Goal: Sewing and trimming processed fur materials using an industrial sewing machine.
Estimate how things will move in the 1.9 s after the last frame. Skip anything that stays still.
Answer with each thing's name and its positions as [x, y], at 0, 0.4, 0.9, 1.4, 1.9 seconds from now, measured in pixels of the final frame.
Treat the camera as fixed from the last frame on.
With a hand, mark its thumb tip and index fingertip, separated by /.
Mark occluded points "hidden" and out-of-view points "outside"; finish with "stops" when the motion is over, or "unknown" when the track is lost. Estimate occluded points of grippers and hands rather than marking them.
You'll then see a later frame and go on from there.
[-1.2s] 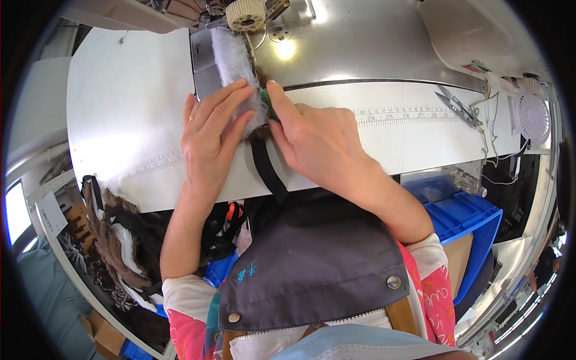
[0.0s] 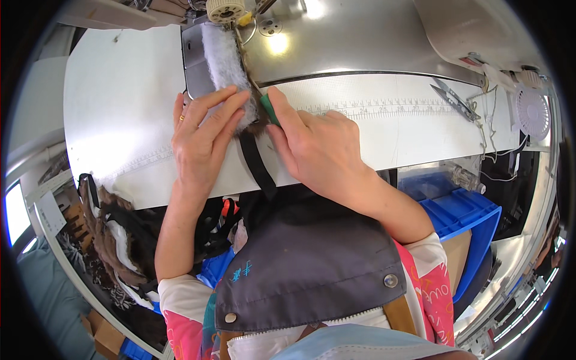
green-handled awl: [267, 105] [267, 137] [311, 148] [291, 164] [292, 133]
left hand: [238, 113]/[245, 95] [241, 117]/[244, 102] [245, 117]/[247, 105] [244, 122]/[248, 109] [243, 125]/[248, 110]
right hand: [275, 130]/[272, 91] [290, 154]/[272, 123] [313, 172]/[309, 135] [312, 178]/[296, 145] [302, 153]/[298, 117]

